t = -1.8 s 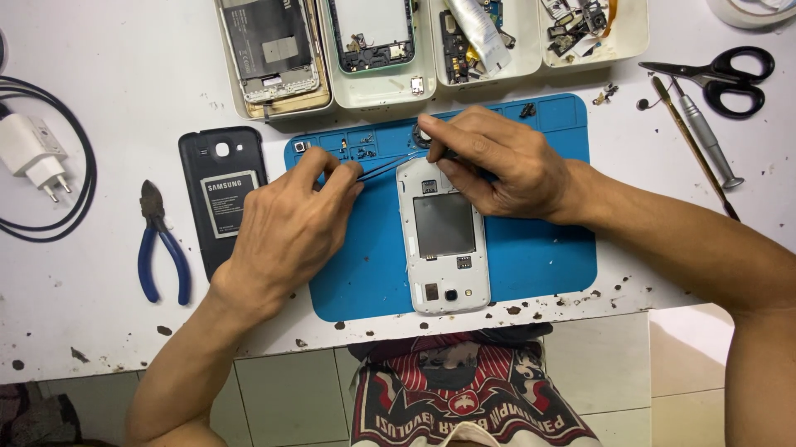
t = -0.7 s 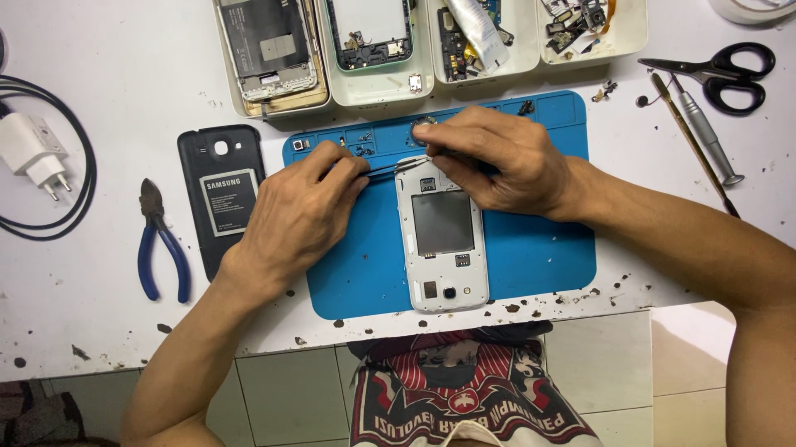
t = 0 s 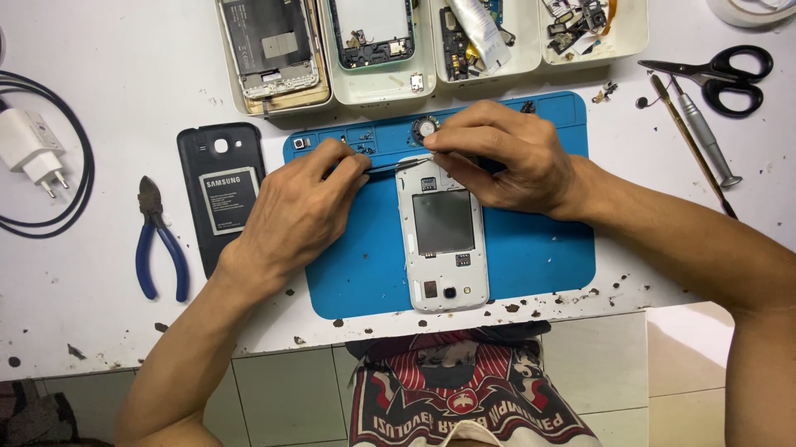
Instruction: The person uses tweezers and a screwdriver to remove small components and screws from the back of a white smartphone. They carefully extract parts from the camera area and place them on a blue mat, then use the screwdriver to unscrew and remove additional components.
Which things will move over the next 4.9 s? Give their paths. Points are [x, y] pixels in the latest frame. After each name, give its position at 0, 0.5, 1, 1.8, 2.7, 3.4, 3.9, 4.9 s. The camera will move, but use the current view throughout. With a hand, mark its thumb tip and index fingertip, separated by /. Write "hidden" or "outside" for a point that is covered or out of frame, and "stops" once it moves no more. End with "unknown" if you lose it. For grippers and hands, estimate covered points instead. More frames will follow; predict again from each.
black tweezers: [378, 171] [377, 170] [378, 171] [377, 171] [375, 172] [371, 190] [299, 199] [299, 199]
left hand: [361, 170]/[361, 164] [360, 169]/[358, 163] [357, 167]/[363, 163] [360, 167]/[363, 163] [361, 165]/[363, 171] [352, 185]/[349, 187] [419, 233]/[418, 177] [432, 247]/[426, 168]
right hand: [436, 154]/[431, 139] [435, 156]/[429, 138] [435, 156]/[429, 138] [437, 159]/[426, 142] [435, 151]/[416, 129] [435, 157]/[427, 134] [429, 161]/[431, 161] [430, 157]/[436, 135]

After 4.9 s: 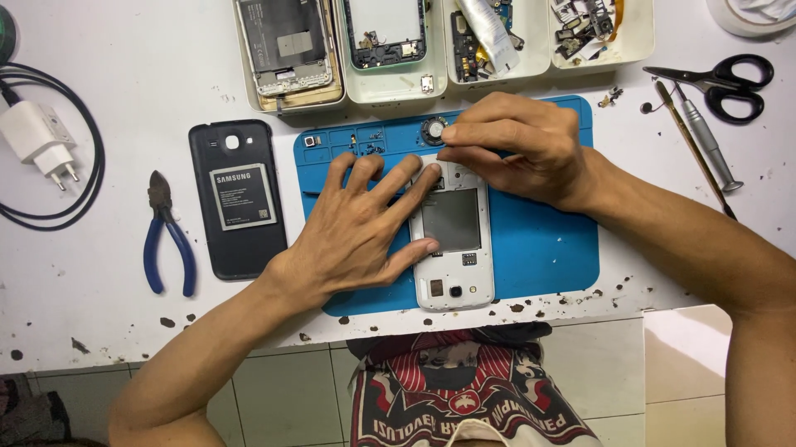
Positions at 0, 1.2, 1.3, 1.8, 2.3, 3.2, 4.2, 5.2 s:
right hand: [440, 157]/[447, 134] [450, 161]/[444, 145] [440, 173]/[441, 151] [442, 163]/[439, 142] [451, 152]/[443, 142] [444, 161]/[436, 142] [443, 163]/[439, 149] [441, 163]/[437, 140]

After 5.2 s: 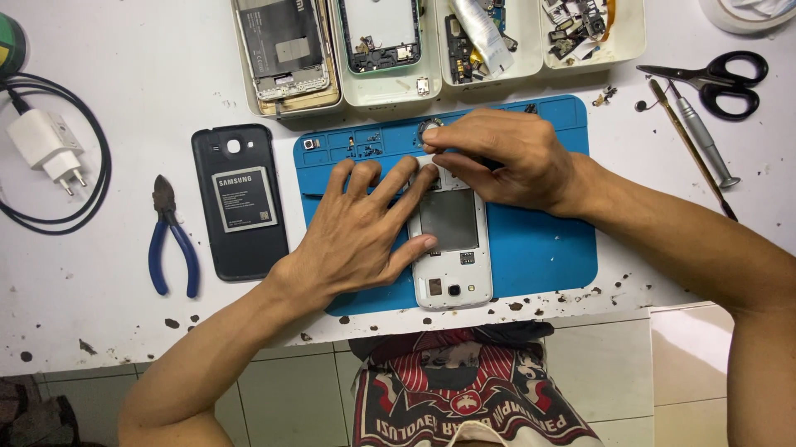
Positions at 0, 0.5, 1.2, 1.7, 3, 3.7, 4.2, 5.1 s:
small dark precision screwdriver: [455, 151] [457, 143] [451, 158] [451, 158] [452, 153] [448, 168] [445, 163] [447, 157]
right hand: [436, 162]/[431, 139] [443, 148]/[437, 122] [436, 162]/[431, 145] [443, 156]/[429, 146] [440, 152]/[432, 139] [442, 156]/[424, 153] [443, 156]/[427, 151] [439, 157]/[431, 146]

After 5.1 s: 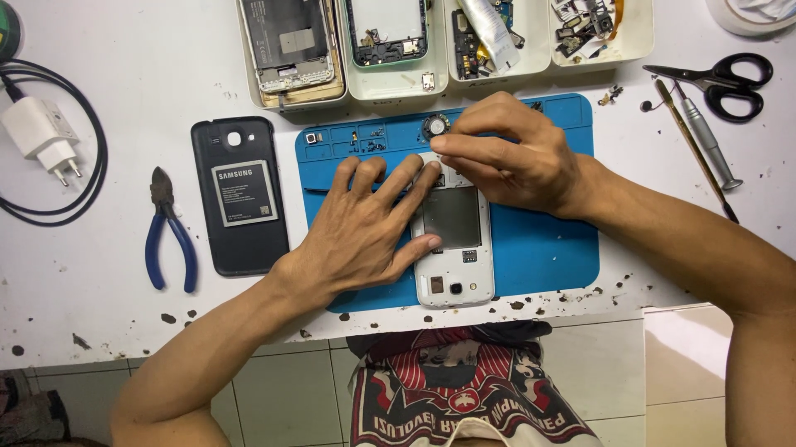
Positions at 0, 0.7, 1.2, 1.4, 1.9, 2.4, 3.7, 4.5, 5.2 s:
left hand: [442, 240]/[432, 166] [440, 240]/[432, 166] [441, 240]/[431, 167] [435, 238]/[433, 168] [435, 236]/[433, 167] [415, 216]/[406, 166] [443, 238]/[433, 165] [442, 236]/[434, 165] [439, 230]/[435, 169]
right hand: [445, 154]/[437, 142] [449, 152]/[438, 143] [450, 147]/[437, 136] [446, 155]/[439, 141] [443, 160]/[435, 146] [445, 159]/[442, 127] [444, 151]/[434, 139] [446, 157]/[436, 144] [460, 154]/[459, 155]

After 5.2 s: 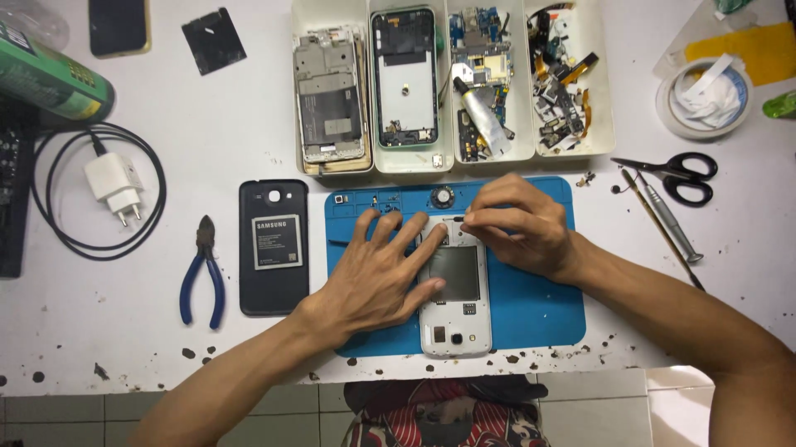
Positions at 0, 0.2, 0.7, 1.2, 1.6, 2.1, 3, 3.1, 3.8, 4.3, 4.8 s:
black tweezers: [338, 243] [338, 243] [338, 243] [338, 243] [338, 243] [338, 243] [338, 243] [338, 243] [338, 243] [424, 234] [527, 224]
small dark precision screwdriver: [463, 221] [463, 219] [453, 217] [451, 210] [447, 219] [444, 219] [450, 205] [450, 209] [450, 205] [445, 215] [439, 212]
left hand: [445, 283]/[443, 231] [444, 282]/[442, 231] [447, 282]/[440, 237] [445, 280]/[439, 231] [444, 278]/[442, 228] [444, 277]/[444, 227] [449, 218]/[449, 175] [452, 223]/[444, 178] [451, 216]/[461, 174] [450, 210]/[461, 188] [444, 196]/[425, 189]
right hand: [465, 220]/[464, 221] [464, 221]/[460, 223] [459, 214]/[447, 217] [462, 216]/[443, 200] [454, 226]/[445, 208] [461, 217]/[438, 209] [452, 229]/[444, 188] [450, 233]/[448, 197] [460, 237]/[475, 227] [404, 264]/[392, 260] [499, 228]/[496, 220]

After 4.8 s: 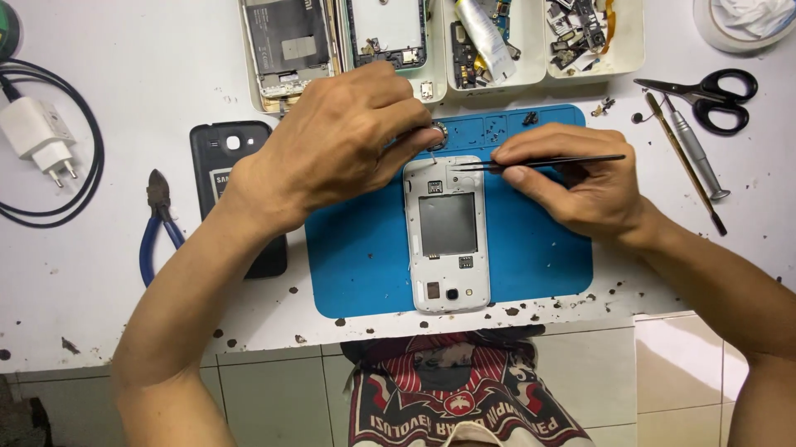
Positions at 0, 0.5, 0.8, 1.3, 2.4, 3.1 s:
black tweezers: [537, 163] [518, 166] [518, 164] [517, 166] [501, 169] [466, 161]
right hand: [502, 169]/[498, 160] [488, 179]/[484, 161] [498, 171]/[487, 156] [496, 176]/[492, 160] [500, 184]/[492, 163] [489, 168]/[469, 154]

